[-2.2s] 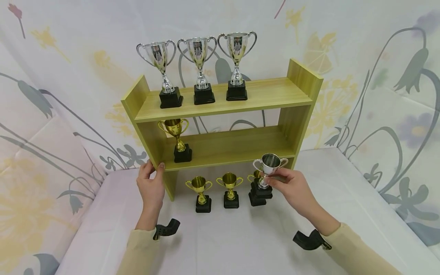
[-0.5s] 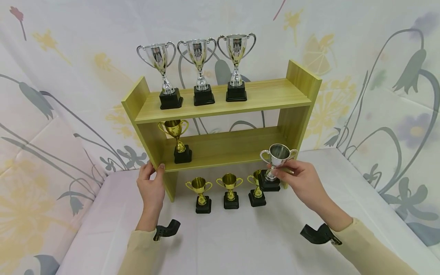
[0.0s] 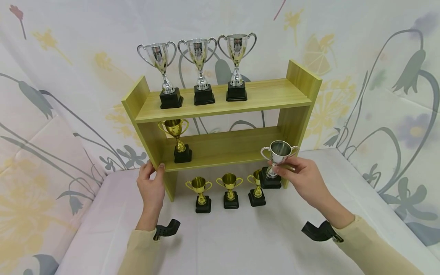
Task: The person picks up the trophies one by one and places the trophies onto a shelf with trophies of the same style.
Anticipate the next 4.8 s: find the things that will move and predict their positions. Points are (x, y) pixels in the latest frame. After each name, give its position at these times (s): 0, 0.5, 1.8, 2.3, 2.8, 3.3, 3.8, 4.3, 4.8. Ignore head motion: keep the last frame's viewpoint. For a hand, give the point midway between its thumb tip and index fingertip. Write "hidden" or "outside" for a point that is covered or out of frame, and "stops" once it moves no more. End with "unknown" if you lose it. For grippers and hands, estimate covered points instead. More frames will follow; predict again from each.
silver trophy with black base: (275, 164) (277, 161) (286, 151) (289, 149) (291, 145) (293, 141) (295, 135) (295, 128) (297, 122)
right hand: (273, 167) (275, 164) (285, 154) (287, 152) (289, 149) (291, 144) (293, 139) (294, 131) (293, 126)

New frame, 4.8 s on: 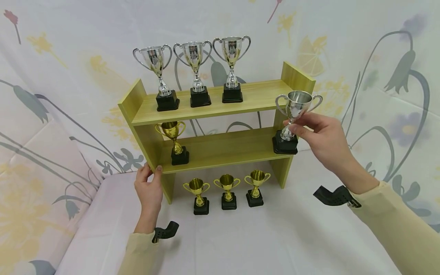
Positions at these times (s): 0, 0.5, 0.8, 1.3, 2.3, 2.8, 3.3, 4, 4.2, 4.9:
silver trophy with black base: (291, 122) (290, 112) (291, 106) (291, 100) (299, 87) (302, 80) (297, 67) (288, 61) (284, 60) (273, 62)
right hand: (288, 126) (287, 117) (287, 110) (289, 103) (296, 89) (298, 81) (296, 68) (289, 62) (286, 61) (276, 58)

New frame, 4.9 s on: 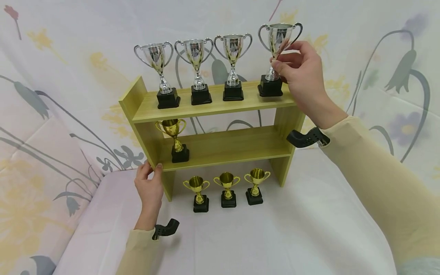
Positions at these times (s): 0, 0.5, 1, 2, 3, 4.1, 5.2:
right hand: (278, 57) (273, 59) (273, 60) (271, 61) (271, 63) (277, 72) (282, 100)

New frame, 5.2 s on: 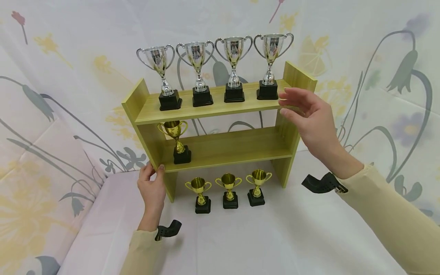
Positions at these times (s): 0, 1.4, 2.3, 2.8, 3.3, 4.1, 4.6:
right hand: (283, 101) (280, 147) (275, 164) (273, 170) (271, 175) (262, 183) (258, 185)

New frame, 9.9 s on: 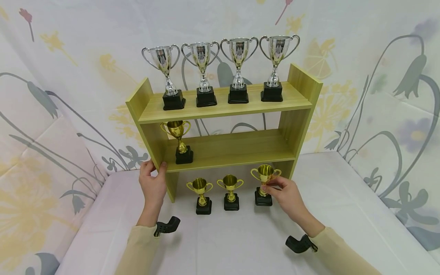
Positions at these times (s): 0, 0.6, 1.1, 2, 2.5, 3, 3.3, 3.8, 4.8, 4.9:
gold trophy with black base: (265, 185) (265, 184) (266, 182) (266, 179) (267, 177) (266, 173) (265, 172) (262, 169) (256, 164) (256, 164)
right hand: (263, 185) (264, 184) (265, 183) (266, 179) (266, 176) (266, 173) (265, 172) (262, 170) (256, 165) (255, 165)

